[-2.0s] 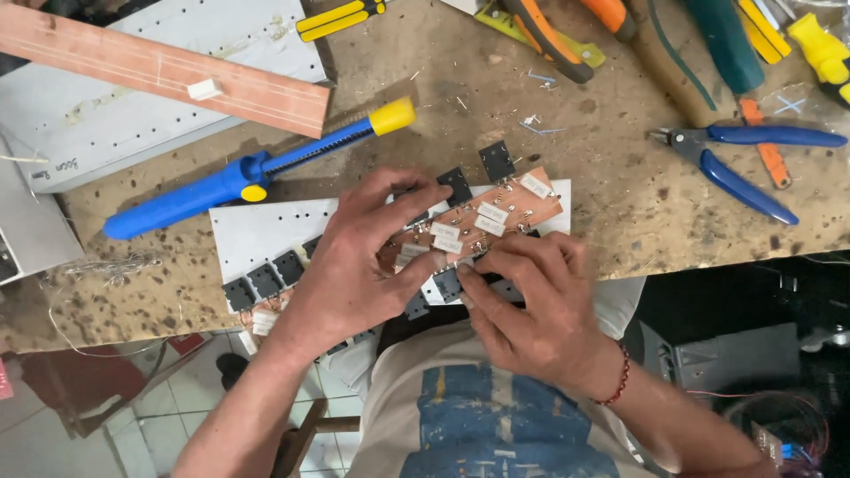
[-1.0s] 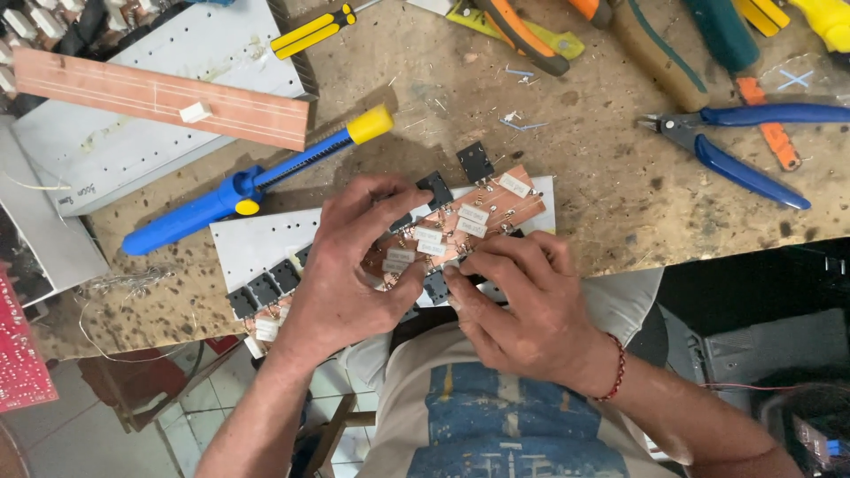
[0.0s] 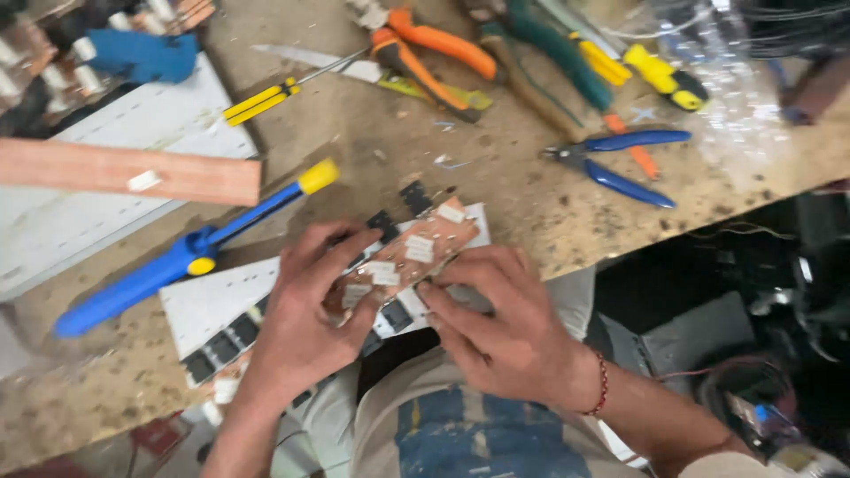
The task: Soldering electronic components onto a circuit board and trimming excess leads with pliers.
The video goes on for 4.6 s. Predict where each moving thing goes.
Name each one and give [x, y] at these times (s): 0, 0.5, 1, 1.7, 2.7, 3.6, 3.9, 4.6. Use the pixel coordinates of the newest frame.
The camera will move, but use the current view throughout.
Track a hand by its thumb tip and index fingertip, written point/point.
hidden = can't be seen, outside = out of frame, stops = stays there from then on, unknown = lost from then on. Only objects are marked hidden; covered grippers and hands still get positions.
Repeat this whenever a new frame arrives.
copper circuit board with black transistors and white resistors: [352, 295] [340, 308] [337, 309] [339, 307] [345, 303] stops
blue-handled flush cutters: [611, 161] [593, 153] [487, 289] [459, 299] [454, 295] [439, 302] [430, 301] [526, 235]
right hand: [437, 316]/[421, 291] [593, 179]/[600, 120] [485, 325]/[500, 336] [485, 311]/[502, 307] [475, 314]/[500, 303] [464, 291]/[489, 312] [468, 301]/[485, 308] [530, 254]/[560, 242]

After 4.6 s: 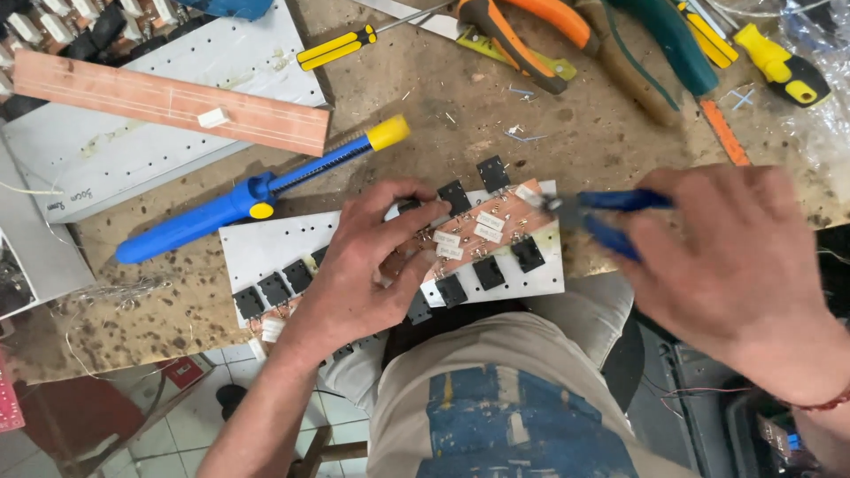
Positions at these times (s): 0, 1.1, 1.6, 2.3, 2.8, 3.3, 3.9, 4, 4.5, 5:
copper circuit board with black transistors and white resistors: [409, 263] [390, 273] stops
blue-handled flush cutters: [600, 215] [623, 158] stops
orange-handled soldering iron: hidden hidden hidden outside [495, 251] [581, 245] [581, 288] [598, 284] [630, 295] [586, 311]
thin solder wire: [88, 370] hidden [182, 399] [55, 335] [400, 326] [396, 349] [489, 347] [474, 340] [418, 314] [413, 313]

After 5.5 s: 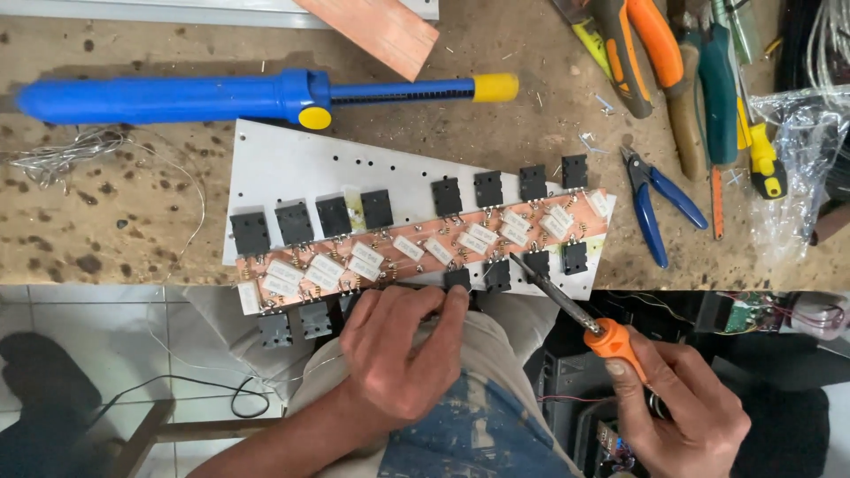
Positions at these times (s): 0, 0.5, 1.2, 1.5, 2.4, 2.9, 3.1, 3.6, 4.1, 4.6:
right hand: [611, 364]/[627, 332] [608, 363]/[622, 338] [606, 359]/[622, 334] [603, 355]/[625, 334] [599, 352]/[621, 331] [600, 354]/[621, 333] [604, 352]/[622, 332] [607, 351]/[626, 332] [602, 349]/[624, 326] [612, 350]/[632, 328]

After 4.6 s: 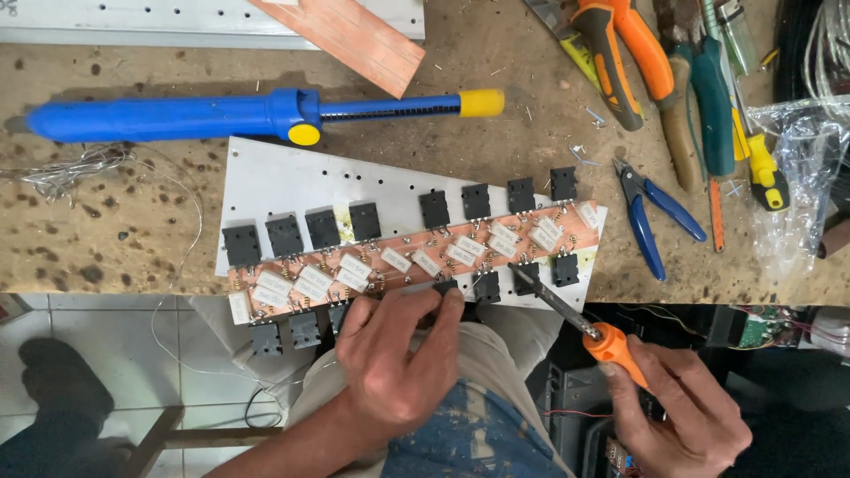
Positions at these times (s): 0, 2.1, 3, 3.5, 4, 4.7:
orange-handled soldering iron: [604, 341] hidden outside hidden hidden hidden
left hand: [451, 309]/[460, 298] outside/[39, 476] [4, 294]/[20, 278] [342, 350]/[285, 252] [302, 325]/[251, 246] [250, 305]/[220, 275]
right hand: [606, 366]/[626, 344] [776, 265]/[805, 256] [756, 241]/[746, 231] [643, 211]/[659, 190] [677, 227]/[677, 209] [609, 237]/[606, 221]

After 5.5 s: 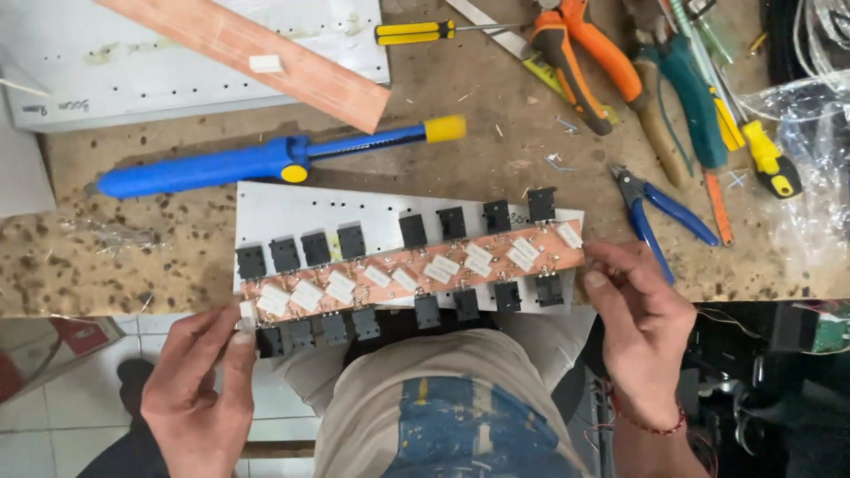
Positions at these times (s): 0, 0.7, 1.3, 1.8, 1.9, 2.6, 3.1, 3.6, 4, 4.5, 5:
copper circuit board with black transistors and white resistors: [414, 275] [409, 278] [402, 275] [314, 306] [343, 292] [393, 271] [395, 263] [391, 265] [382, 265] [383, 263] [374, 264]
left hand: [246, 339]/[235, 311] [227, 329]/[222, 293] [217, 299]/[209, 254] [112, 336]/[148, 281] [152, 338]/[167, 282] [240, 321]/[200, 278] [261, 308]/[212, 266] [270, 304]/[217, 264] [267, 304]/[210, 266] [263, 304]/[206, 266] [260, 305]/[204, 267]
right hand: [594, 275]/[586, 249] [573, 309]/[579, 272] [547, 338]/[571, 287] [486, 361]/[500, 287] [500, 344]/[517, 274] [538, 326]/[570, 266] [557, 282]/[564, 258] [533, 291]/[529, 265] [492, 312]/[493, 277] [478, 301]/[474, 286] [422, 322]/[428, 285]

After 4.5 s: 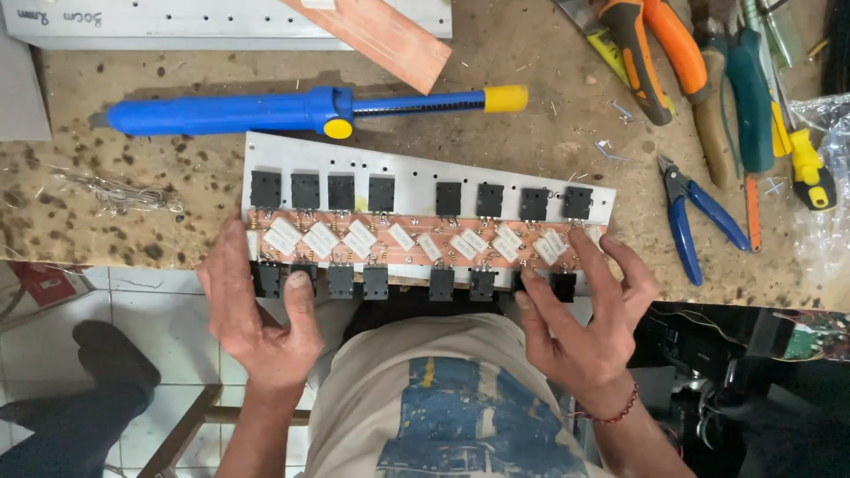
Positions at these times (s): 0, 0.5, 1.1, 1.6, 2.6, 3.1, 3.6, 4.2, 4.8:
copper circuit board with black transistors and white resistors: [428, 242] [418, 242] [410, 242] [422, 241] [424, 244] [431, 247] [436, 243] stops
left hand: [295, 274]/[236, 227] [292, 275]/[233, 228] [286, 275]/[222, 230] [355, 271]/[215, 223] [267, 304]/[255, 272] [321, 306]/[308, 263] [401, 312]/[383, 268] [482, 311]/[463, 269] [556, 328]/[549, 268]
right hand: [523, 290]/[519, 274] [466, 308]/[473, 269] [432, 309]/[435, 267] [435, 309]/[439, 265] [453, 313]/[463, 276] [485, 316]/[498, 274] [522, 309]/[534, 272] [601, 293]/[618, 270] [630, 273]/[647, 252]

